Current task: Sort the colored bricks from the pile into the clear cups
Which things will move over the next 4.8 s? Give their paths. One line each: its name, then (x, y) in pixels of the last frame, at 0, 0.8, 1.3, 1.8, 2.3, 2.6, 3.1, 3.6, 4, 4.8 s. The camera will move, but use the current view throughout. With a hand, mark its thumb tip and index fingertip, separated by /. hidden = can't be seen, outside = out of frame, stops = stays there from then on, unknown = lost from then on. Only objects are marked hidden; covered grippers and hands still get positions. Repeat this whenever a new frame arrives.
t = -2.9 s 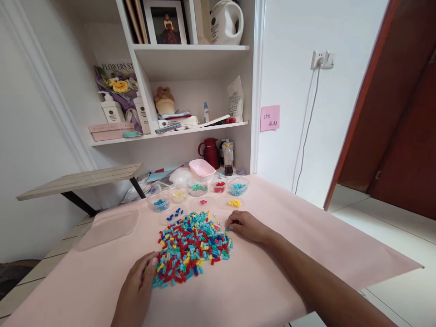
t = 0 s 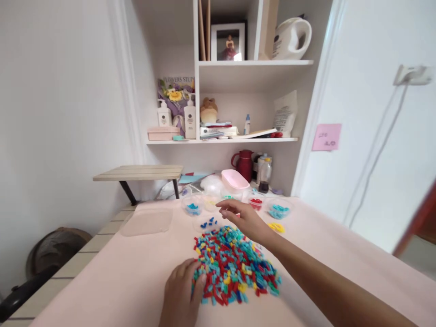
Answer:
small light blue brick: hidden (286, 273) (292, 277) (292, 277) (292, 277) (292, 277) (292, 277) (292, 277) (295, 279) (289, 223)
right hand: (224, 213)/(218, 209) (287, 282)/(279, 271) (301, 280)/(287, 270) (306, 283)/(281, 266) (305, 280)/(281, 263) (302, 280)/(282, 270) (303, 281)/(281, 267) (299, 278)/(292, 273) (307, 274)/(296, 275) (291, 225)/(289, 226)

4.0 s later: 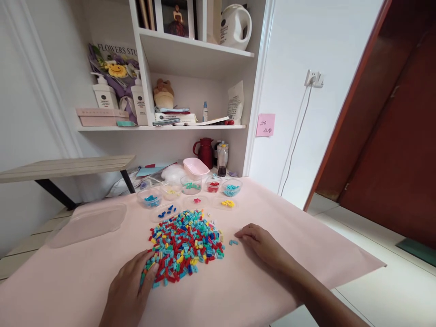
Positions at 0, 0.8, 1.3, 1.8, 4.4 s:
small light blue brick: (236, 243) (234, 199) hidden hidden hidden
right hand: (243, 236)/(237, 240) (236, 201)/(234, 202) (238, 194)/(234, 195) (235, 246)/(228, 242) (237, 237)/(231, 241)

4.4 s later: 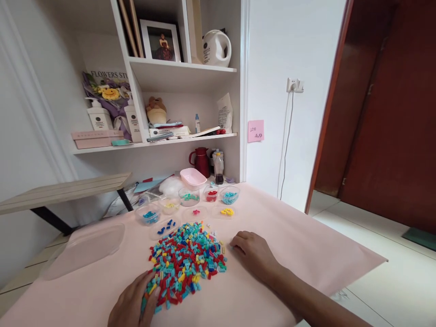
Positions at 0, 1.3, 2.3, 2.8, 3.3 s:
small light blue brick: (234, 254) (234, 254) (238, 203) hidden hidden
right hand: (238, 248)/(233, 252) (242, 244)/(235, 242) (240, 207)/(237, 206) (234, 187)/(232, 185) (232, 245)/(229, 245)

